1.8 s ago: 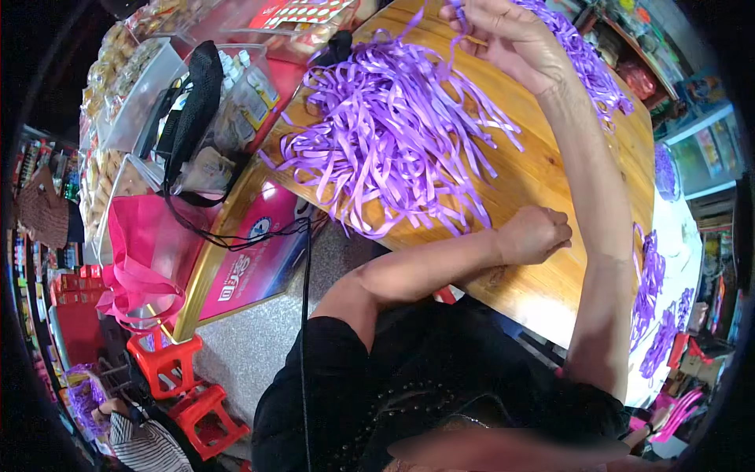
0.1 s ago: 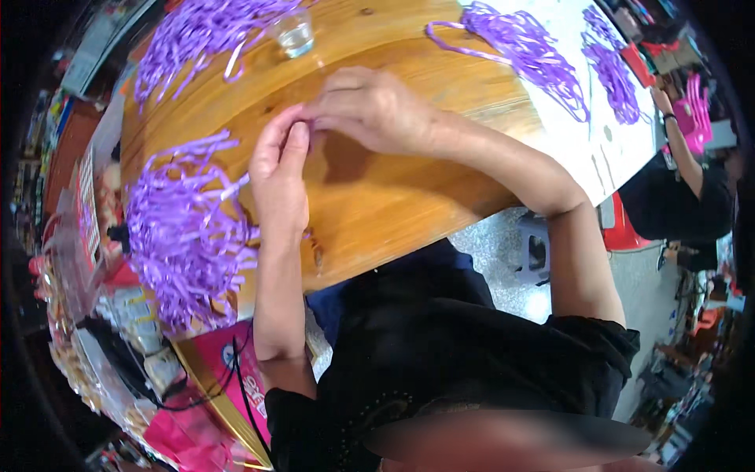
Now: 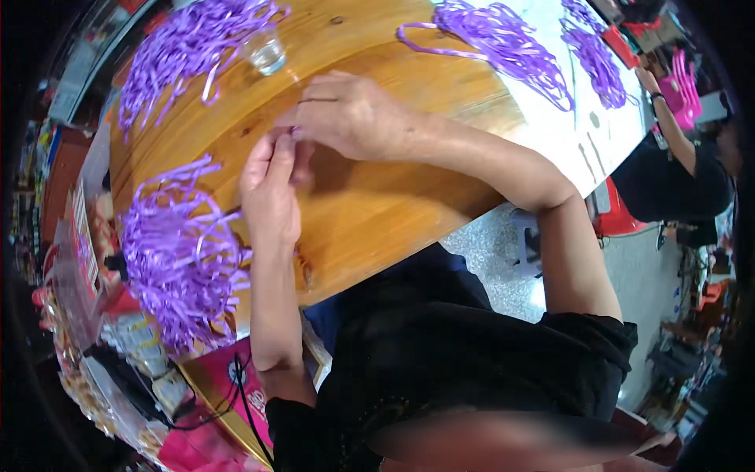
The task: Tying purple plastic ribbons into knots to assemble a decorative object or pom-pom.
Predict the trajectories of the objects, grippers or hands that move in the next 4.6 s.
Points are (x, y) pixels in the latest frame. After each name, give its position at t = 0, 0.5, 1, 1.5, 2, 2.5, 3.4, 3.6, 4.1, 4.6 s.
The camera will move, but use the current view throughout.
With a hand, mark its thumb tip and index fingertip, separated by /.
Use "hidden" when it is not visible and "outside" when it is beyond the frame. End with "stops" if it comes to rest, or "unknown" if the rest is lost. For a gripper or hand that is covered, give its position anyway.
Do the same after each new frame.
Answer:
purple ribbon strand: (291, 132) (295, 145) (273, 152) (270, 127) (281, 136) (287, 137) (231, 139) (228, 142) (236, 141) (228, 173)
left hand: (285, 139)/(291, 123) (290, 151)/(290, 142) (284, 146)/(281, 142) (277, 142)/(270, 134) (289, 141)/(285, 135) (287, 144)/(286, 135) (233, 151)/(235, 151) (231, 154)/(232, 155) (235, 149)/(237, 149) (242, 147)/(245, 148)
right hand: (305, 134)/(289, 123) (328, 148)/(311, 136) (325, 122)/(310, 117) (289, 129)/(272, 125) (302, 135)/(295, 124) (304, 136)/(290, 118) (258, 43)/(259, 38) (247, 39)/(260, 26) (250, 44)/(257, 31) (260, 141)/(248, 139)

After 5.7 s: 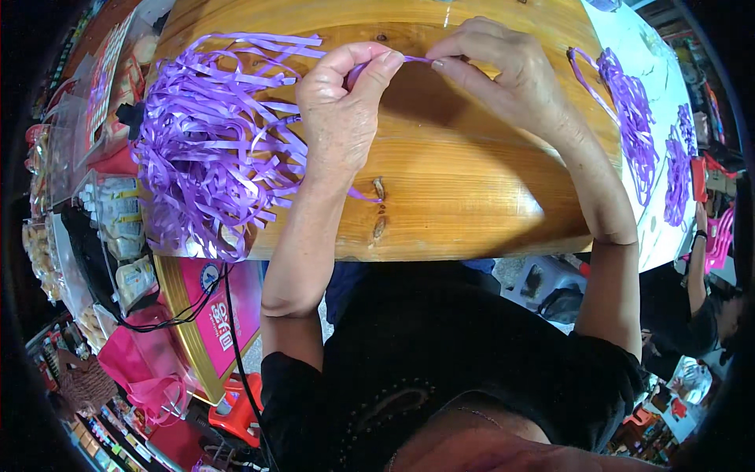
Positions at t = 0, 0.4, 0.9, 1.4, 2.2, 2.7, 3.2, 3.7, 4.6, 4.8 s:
purple ribbon strand: (359, 73) (419, 55) (404, 48) (415, 58) (428, 81) (395, 75) (424, 68) (417, 65) (432, 72) (428, 71)
left hand: (399, 58)/(391, 55) (406, 58)/(399, 50) (412, 64)/(405, 55) (420, 68)/(414, 60) (428, 84)/(426, 81) (424, 72)/(417, 60) (415, 72)/(417, 63) (407, 68)/(410, 62) (428, 82)/(424, 70) (424, 82)/(421, 69)
right hand: (446, 67)/(436, 55) (455, 69)/(428, 51) (438, 69)/(418, 45) (440, 65)/(434, 45) (453, 81)/(437, 54) (442, 74)/(444, 63) (440, 58)/(435, 71) (445, 72)/(439, 51) (445, 62)/(449, 58) (447, 57)/(446, 54)

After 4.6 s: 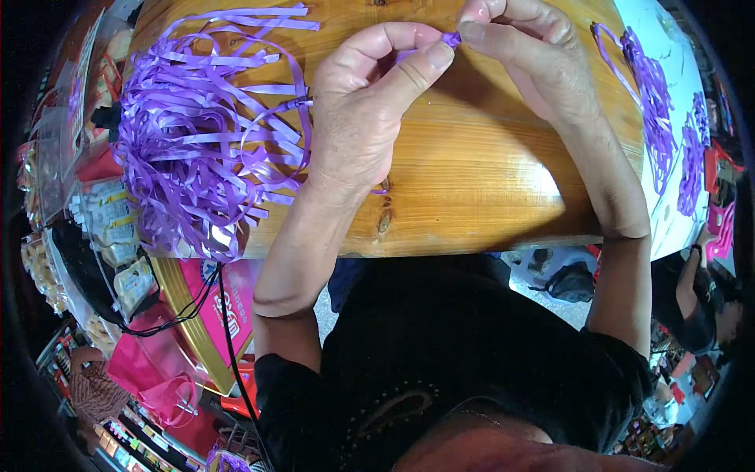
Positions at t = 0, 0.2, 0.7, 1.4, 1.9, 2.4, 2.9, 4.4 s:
purple ribbon strand: (446, 41) (441, 39) (441, 44) (366, 55) (378, 56) (409, 122) (415, 35) (402, 60)
left hand: (443, 54)/(437, 39) (437, 54)/(432, 38) (438, 54)/(434, 45) (414, 40)/(408, 36) (429, 45)/(418, 38) outside (131, 87)/(141, 85) outside
right hand: (462, 29)/(467, 24) (464, 24)/(462, 20) (463, 60)/(446, 9) (472, 46)/(465, 1) (487, 63)/(497, 50) (432, 195)/(390, 168) (588, 55)/(569, 38) outside

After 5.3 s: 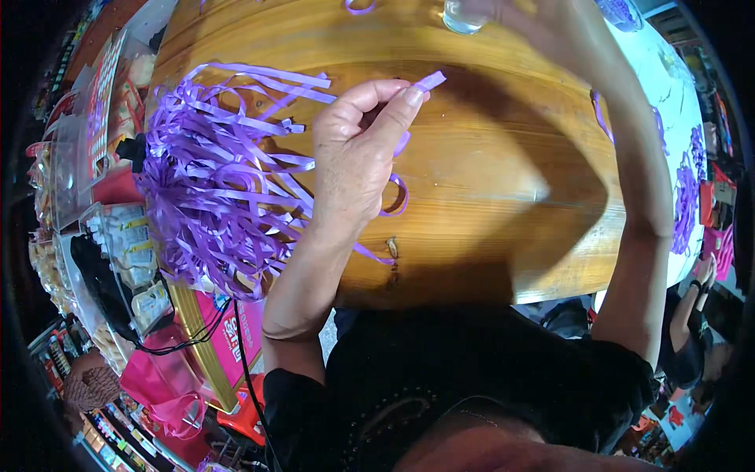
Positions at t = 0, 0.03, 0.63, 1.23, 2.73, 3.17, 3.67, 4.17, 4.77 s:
purple ribbon strand: (401, 145) (410, 142) (421, 197) (424, 214) (415, 224) (422, 226) (424, 225) (420, 225) (421, 121)
left hand: (398, 97)/(402, 94) (407, 97)/(411, 92) (427, 106)/(423, 103) (450, 108)/(440, 93) (448, 115)/(444, 109) (450, 112)/(443, 103) (447, 115)/(444, 106) (441, 114)/(440, 100) (451, 120)/(445, 102)
right hand: outside (469, 22)/(456, 3) (498, 107)/(484, 92) (473, 110)/(453, 82) (490, 121)/(495, 91) (494, 119)/(499, 108) (513, 168)/(515, 157) (485, 132)/(473, 98) (466, 101)/(458, 99)

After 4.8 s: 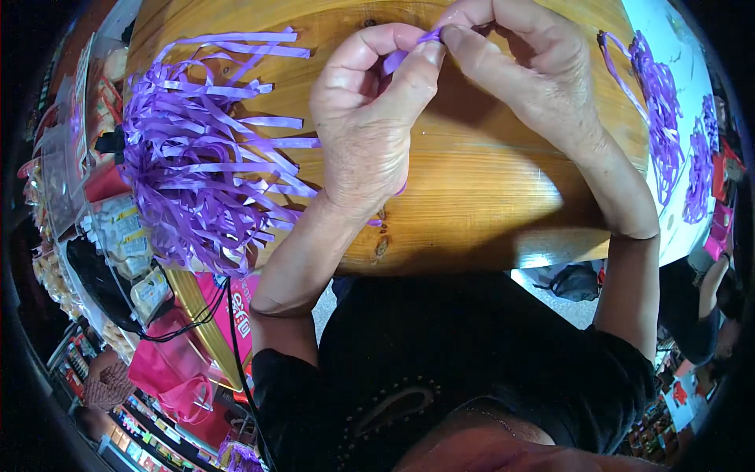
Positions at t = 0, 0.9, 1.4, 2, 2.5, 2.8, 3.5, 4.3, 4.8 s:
purple ribbon strand: (399, 59) (417, 34) (438, 45) (395, 128) (398, 192) (399, 194) (396, 195) (425, 36) (378, 100)
left hand: (436, 54)/(426, 34) (411, 55)/(407, 34) (429, 56)/(431, 42) (427, 51)/(424, 36) (426, 54)/(429, 52) (421, 53)/(416, 50) (419, 51)/(414, 48) (319, 95)/(314, 82) (379, 111)/(380, 91)
right hand: (454, 33)/(443, 32) (449, 35)/(440, 7) (472, 55)/(476, 47) (478, 22)/(473, 22) (451, 81)/(433, 2) (481, 58)/(475, 40) (455, 78)/(443, 24) unknown

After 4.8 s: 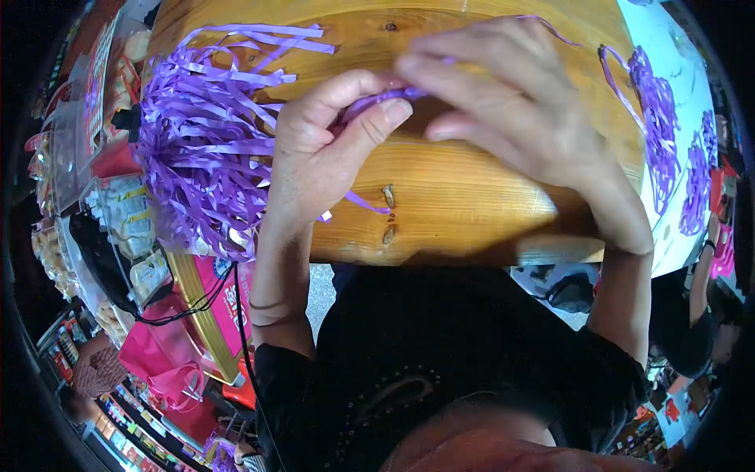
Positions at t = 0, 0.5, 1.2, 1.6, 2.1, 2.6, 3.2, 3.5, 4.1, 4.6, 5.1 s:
purple ribbon strand: (399, 94) (421, 78) (401, 58) (358, 45) (395, 152) (388, 168) (403, 162) (386, 175) (395, 167) (394, 160) (409, 147)
left hand: (399, 104)/(401, 87) (250, 122)/(252, 113) (146, 181)/(148, 171) (120, 181)/(126, 160) (206, 133)/(230, 114) (331, 130)/(325, 105) (398, 124)/(372, 85) (407, 126)/(386, 80) (413, 125)/(410, 87) (352, 96)/(365, 88) (402, 110)/(394, 94)
right hand: (447, 111)/(415, 50) (538, 84)/(538, 69) (661, 96)/(659, 83) (658, 86)/(654, 67) (669, 62)/(659, 39) (456, 97)/(430, 52) (431, 114)/(405, 78) (451, 134)/(408, 62) (385, 73)/(346, 8) (398, 124)/(393, 122) (408, 111)/(408, 103)

